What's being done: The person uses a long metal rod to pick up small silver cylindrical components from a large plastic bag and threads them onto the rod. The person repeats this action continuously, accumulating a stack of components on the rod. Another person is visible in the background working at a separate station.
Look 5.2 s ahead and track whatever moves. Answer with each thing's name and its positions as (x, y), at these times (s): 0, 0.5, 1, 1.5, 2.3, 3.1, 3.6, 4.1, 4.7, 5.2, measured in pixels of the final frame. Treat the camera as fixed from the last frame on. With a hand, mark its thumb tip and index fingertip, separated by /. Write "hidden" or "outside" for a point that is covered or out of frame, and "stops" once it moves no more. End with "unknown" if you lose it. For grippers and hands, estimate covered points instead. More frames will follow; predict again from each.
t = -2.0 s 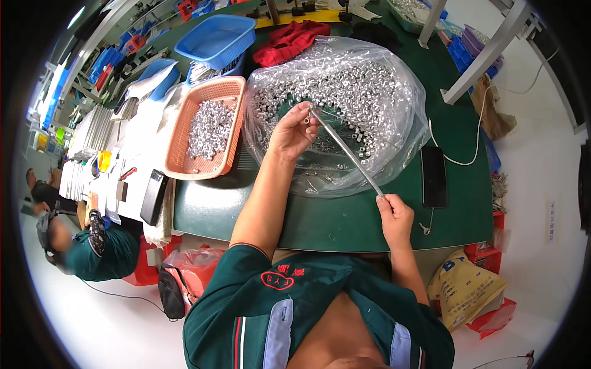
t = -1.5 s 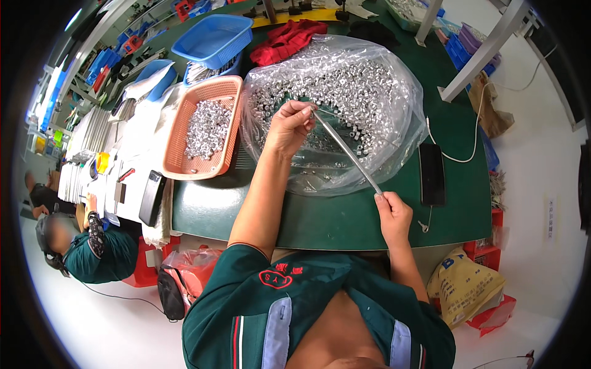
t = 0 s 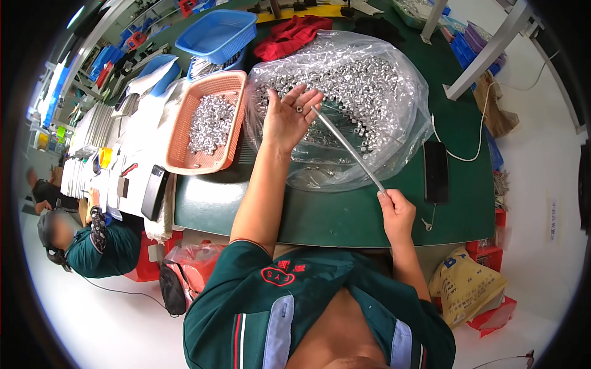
long metal rod: (350, 151) (347, 153) (349, 154) (349, 152) (355, 142) (248, 150) (363, 129) (387, 131) (386, 133) (381, 134)
left hand: (269, 91)/(307, 89) (294, 92)/(316, 83) (300, 98)/(310, 82) (307, 99)/(298, 79) (310, 96)/(346, 102) (228, 121)/(246, 127) (244, 113)/(263, 117) (353, 142)/(360, 130) (357, 143)/(361, 133) (355, 147)/(359, 139)
right hand: (381, 193)/(384, 195) (380, 193)/(383, 195) (379, 193)/(383, 198) (379, 191)/(382, 195) (383, 188)/(384, 192) (283, 188)/(283, 199) (382, 194)/(377, 200) (397, 189)/(392, 195) stops

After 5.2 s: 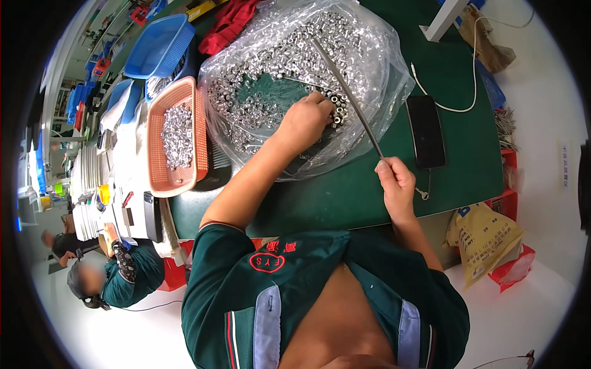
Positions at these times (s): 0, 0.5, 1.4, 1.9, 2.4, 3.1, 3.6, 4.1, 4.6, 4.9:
long metal rod: (352, 101) (342, 105) (321, 118) (320, 113) (333, 127) (330, 130) (326, 124) (325, 137) stops
handful of small silver components: hidden (291, 97) (270, 102) (282, 107) (271, 99) (276, 105) (283, 109) (266, 105) (272, 108) (270, 109)
left hand: (328, 120)/(331, 110) (282, 91)/(292, 90) (259, 88)/(272, 81) (258, 85)/(293, 89) (262, 90)/(274, 76) (264, 91)/(268, 75) (266, 88)/(285, 79) (264, 94)/(263, 72) (269, 93)/(266, 78) (270, 92)/(265, 78)
right hand: (379, 164)/(377, 169) (375, 163)/(375, 169) (366, 162)/(369, 165) (360, 156)/(363, 162) (376, 171)/(378, 177) (371, 173)/(375, 179) (368, 170)/(372, 174) (370, 180)/(373, 186) (369, 180)/(371, 186) (366, 180)/(367, 189)

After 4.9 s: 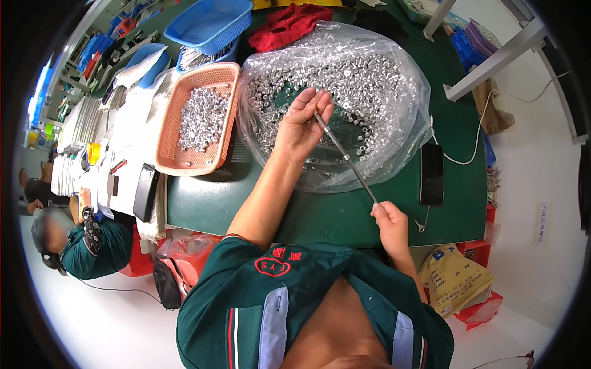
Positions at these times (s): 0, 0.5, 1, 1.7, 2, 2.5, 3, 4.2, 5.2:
handful of small silver components: (310, 120) (312, 120) (308, 113) (310, 114) (311, 115) (313, 116) (315, 116) (316, 105) hidden
left hand: (314, 105)/(311, 91) (309, 104)/(318, 87) (286, 90)/(316, 84) (322, 108)/(328, 97) (301, 99)/(316, 95) (315, 103)/(325, 109) (289, 93)/(323, 92) (317, 108)/(319, 100) (314, 109)/(323, 109)
right hand: (375, 206)/(373, 215) (369, 204)/(365, 218) (377, 210)/(375, 220) (384, 209)/(388, 217) (379, 203)/(383, 210) (380, 200)/(381, 206) (385, 205)/(385, 211) (384, 209)/(382, 217) (380, 206)/(381, 213)

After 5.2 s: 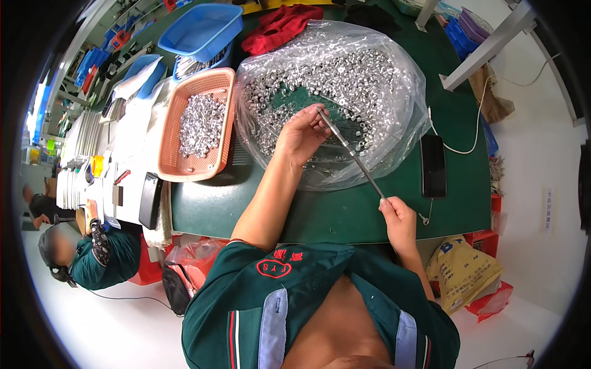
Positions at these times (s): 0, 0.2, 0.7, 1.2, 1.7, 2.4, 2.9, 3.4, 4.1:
long metal rod: (354, 155) (355, 154) (356, 154) (355, 155) (349, 162) (349, 174) (378, 148) (376, 153) (359, 168)
left hand: (310, 108)/(319, 108) (313, 109)/(322, 111) (308, 104)/(325, 102) (301, 109)/(319, 106) (297, 118)/(306, 111) (311, 133)/(309, 128) (355, 149)/(359, 136) (347, 131)/(345, 131) (316, 128)/(316, 123)
right hand: (383, 201)/(383, 208) (382, 201)/(382, 209) (383, 201)/(382, 210) (382, 203)/(381, 212) (382, 207)/(382, 214) (385, 213)/(387, 216) (396, 202)/(393, 210) (395, 205)/(392, 212) (397, 207)/(399, 211)

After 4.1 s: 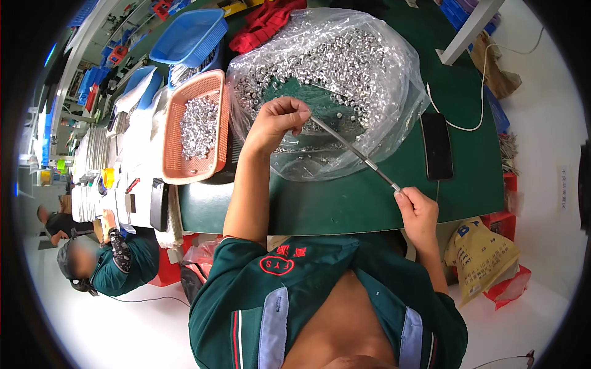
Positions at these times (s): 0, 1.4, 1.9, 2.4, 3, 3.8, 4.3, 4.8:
long metal rod: (357, 154) (364, 141) (367, 143) (359, 149) (351, 151) (354, 149) (360, 131) (386, 123)
left hand: (307, 117)/(307, 113) (323, 107)/(321, 102) (307, 91)/(308, 93) (313, 102)/(311, 100) (308, 102)/(311, 82) (317, 102)/(334, 107) (371, 147)/(374, 154) (350, 119)/(349, 111)
right hand: (400, 192)/(403, 196) (395, 191)/(394, 197) (397, 193)/(396, 199) (395, 193)/(397, 198) (390, 200)/(388, 213) (384, 193)/(381, 202) (386, 183)/(378, 190) (404, 181)/(403, 197)

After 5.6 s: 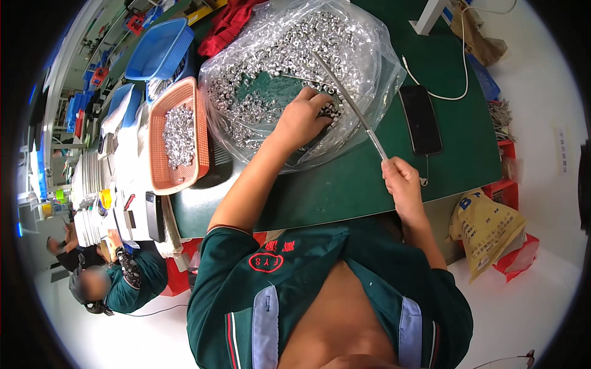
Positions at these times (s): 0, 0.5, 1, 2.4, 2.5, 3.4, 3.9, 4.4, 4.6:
long metal rod: (353, 107) (352, 108) (352, 106) (331, 125) (335, 126) (332, 114) (332, 126) stops
handful of small silver components: hidden hidden hidden (274, 90) (276, 90) (283, 103) (275, 97) (282, 104) (284, 106)
left hand: (327, 118)/(330, 101) (335, 115)/(338, 104) (325, 104)/(327, 99) (272, 86)/(276, 94) (275, 86)/(277, 94) (258, 81)/(297, 83) (259, 83)/(284, 73) (272, 86)/(278, 73) (273, 88)/(281, 76)
right hand: (384, 162)/(386, 177) (383, 162)/(385, 177) (383, 161)/(385, 177) (374, 165)/(382, 176) (378, 163)/(386, 172) (371, 160)/(376, 168) (374, 166)/(380, 174) stops

